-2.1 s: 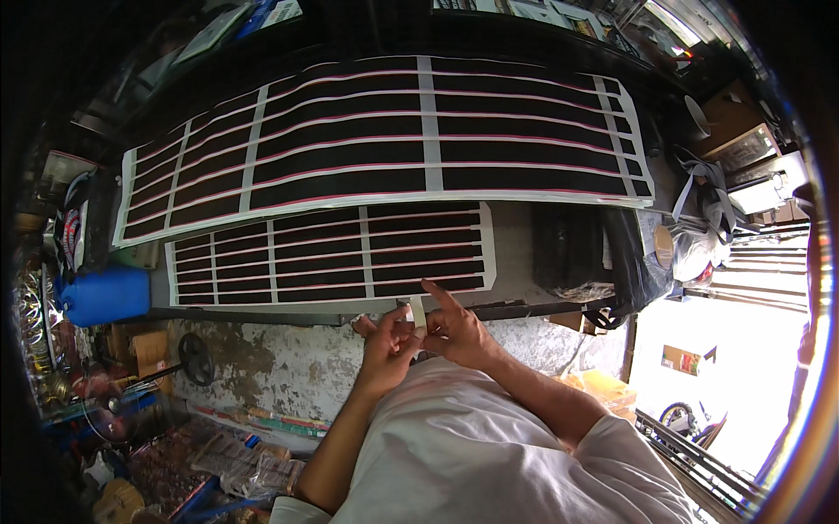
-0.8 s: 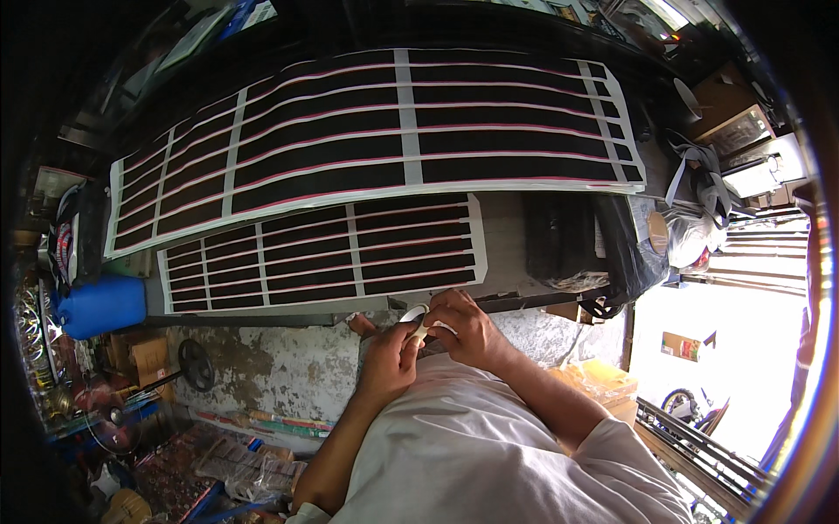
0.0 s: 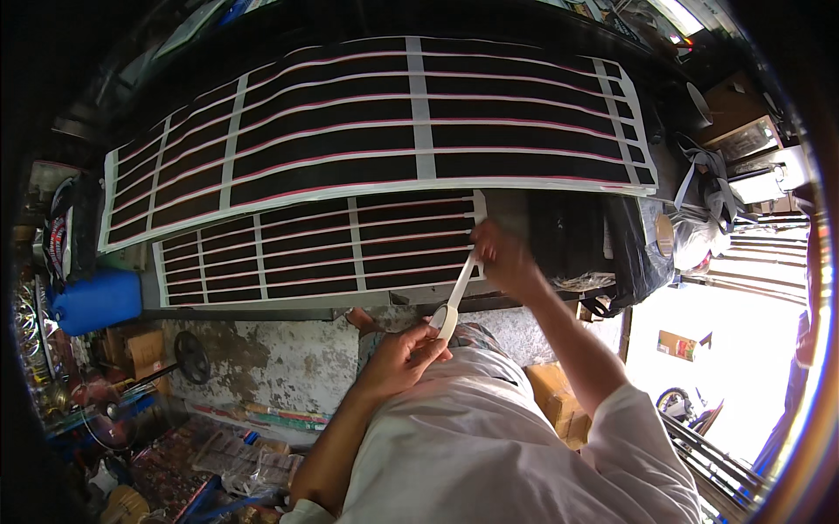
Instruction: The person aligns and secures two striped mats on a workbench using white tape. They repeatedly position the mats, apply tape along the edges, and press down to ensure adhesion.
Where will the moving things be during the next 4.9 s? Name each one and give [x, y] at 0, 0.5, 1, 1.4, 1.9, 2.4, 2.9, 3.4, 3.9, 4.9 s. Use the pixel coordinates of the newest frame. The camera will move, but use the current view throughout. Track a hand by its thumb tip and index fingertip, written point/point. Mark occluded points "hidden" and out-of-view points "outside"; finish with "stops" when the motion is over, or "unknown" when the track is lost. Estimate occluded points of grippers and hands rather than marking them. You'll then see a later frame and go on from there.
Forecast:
white masking tape roll: [444, 322] [478, 282] [474, 281] [465, 294] [470, 331] [472, 331] [471, 331] [469, 330] [470, 330] [425, 339]
left hand: [444, 346]/[445, 341] [494, 312]/[492, 291] [491, 307]/[491, 291] [475, 287]/[474, 308] [472, 305]/[469, 320] [474, 301]/[472, 319] [475, 302]/[473, 320] [471, 297]/[470, 317] [475, 300]/[474, 317] [424, 348]/[423, 331]
right hand: [477, 255]/[473, 243] [450, 162]/[461, 136] [446, 162]/[450, 139] [449, 158]/[455, 141] [445, 155]/[450, 139] [444, 157]/[450, 141] [446, 159]/[452, 142] [456, 242]/[461, 228] [470, 286]/[471, 284] [478, 301]/[488, 293]

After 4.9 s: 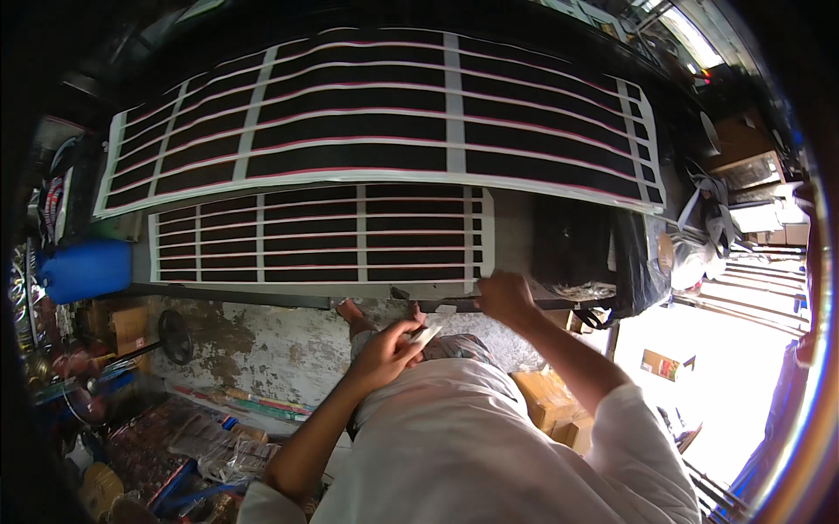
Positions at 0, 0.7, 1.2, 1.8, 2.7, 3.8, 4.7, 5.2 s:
white masking tape roll: [425, 335] [212, 315] [153, 265] [143, 272] stops
left hand: [421, 345]/[420, 328] [230, 325]/[227, 321] [163, 268]/[162, 269] [243, 292]/[228, 274] [364, 271]/[340, 244] [359, 283]/[358, 270] stops
right hand: [476, 303]/[487, 295] [456, 340]/[464, 342] [432, 395]/[441, 399] [477, 348]/[477, 347] [473, 274]/[478, 264] [477, 278]/[479, 266] stops

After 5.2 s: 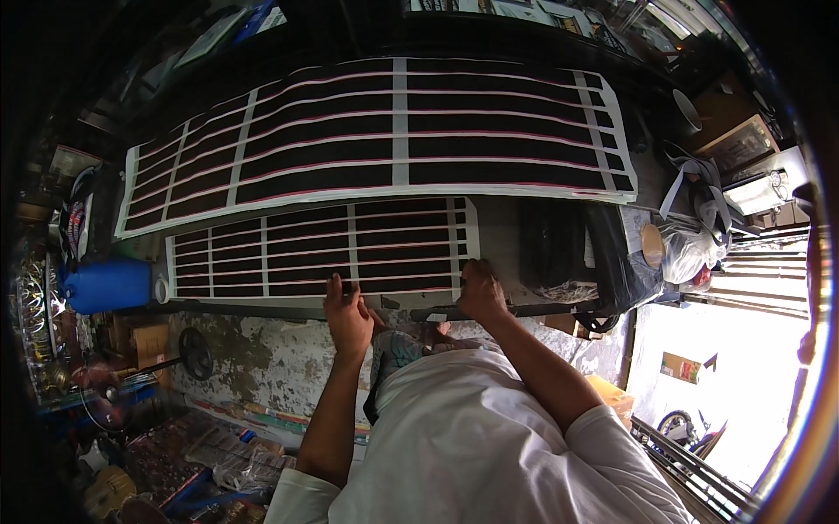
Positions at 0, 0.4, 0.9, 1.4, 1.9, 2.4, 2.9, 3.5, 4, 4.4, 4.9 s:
left hand: [359, 299]/[355, 285] [363, 299]/[355, 286] [359, 302]/[354, 286] [362, 300]/[354, 285] [397, 318]/[388, 294] [420, 321]/[408, 291] [442, 319]/[434, 288] [445, 292]/[446, 281] [456, 290]/[458, 280] [455, 292]/[455, 282] [427, 282]/[423, 271]

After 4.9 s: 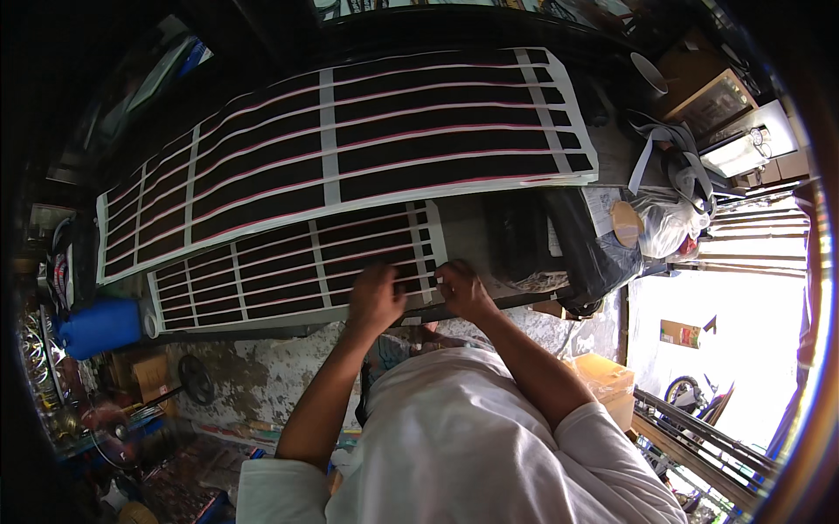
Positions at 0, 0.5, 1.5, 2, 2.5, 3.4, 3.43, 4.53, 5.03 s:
small cutting blade: [440, 279] [441, 279] [428, 279] [433, 289] [439, 299] [430, 301] [430, 300] hidden hidden
left hand: [398, 286]/[392, 276] [335, 319]/[328, 302] [337, 319]/[331, 300] [338, 318]/[331, 299] [339, 318]/[331, 298] [339, 322]/[332, 302] [339, 321]/[331, 302] [341, 304]/[332, 285] [341, 306]/[334, 284]
right hand: [442, 285]/[440, 275] [438, 287]/[437, 275] [428, 288]/[428, 277] [435, 287]/[432, 273] [447, 302]/[437, 294] [442, 303]/[432, 296] [443, 301]/[434, 294] [435, 271]/[441, 259] [435, 269]/[440, 254]

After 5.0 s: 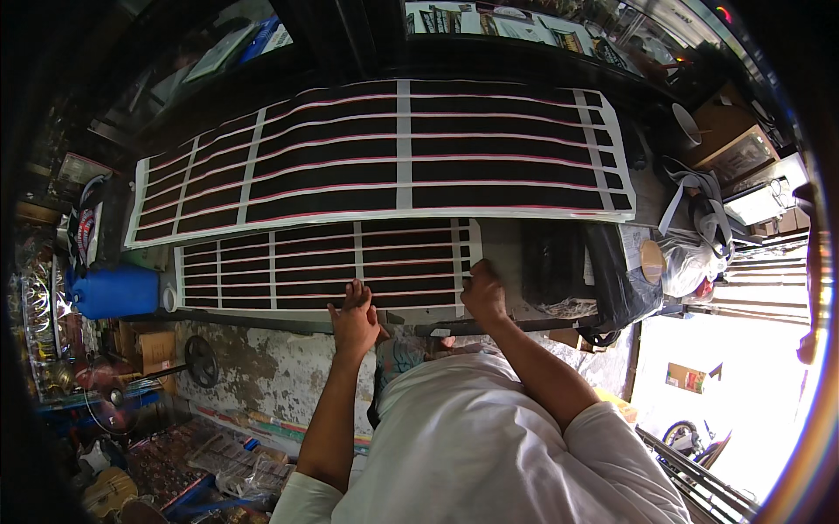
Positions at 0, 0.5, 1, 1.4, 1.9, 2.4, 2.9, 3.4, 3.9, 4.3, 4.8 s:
left hand: [371, 309]/[366, 288] [369, 311]/[366, 289] [372, 307]/[367, 288] [440, 287]/[445, 275] [447, 284]/[451, 279] [445, 286]/[450, 279] [445, 287]/[446, 277] [455, 289]/[457, 278] [462, 289]/[464, 281] [463, 289]/[463, 280] [343, 287]/[337, 270]

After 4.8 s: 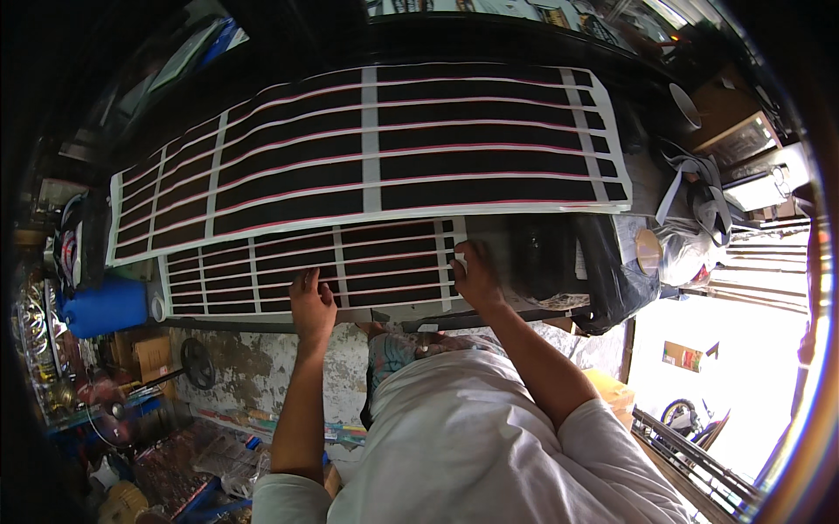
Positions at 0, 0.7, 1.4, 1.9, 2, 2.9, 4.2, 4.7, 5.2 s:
left hand: [326, 286]/[320, 268] [334, 290]/[326, 269] [335, 289]/[326, 268] [335, 289]/[326, 267] [335, 289]/[326, 267] [370, 293]/[359, 266] [429, 263]/[435, 255] [363, 293]/[353, 267] [396, 291]/[386, 267]

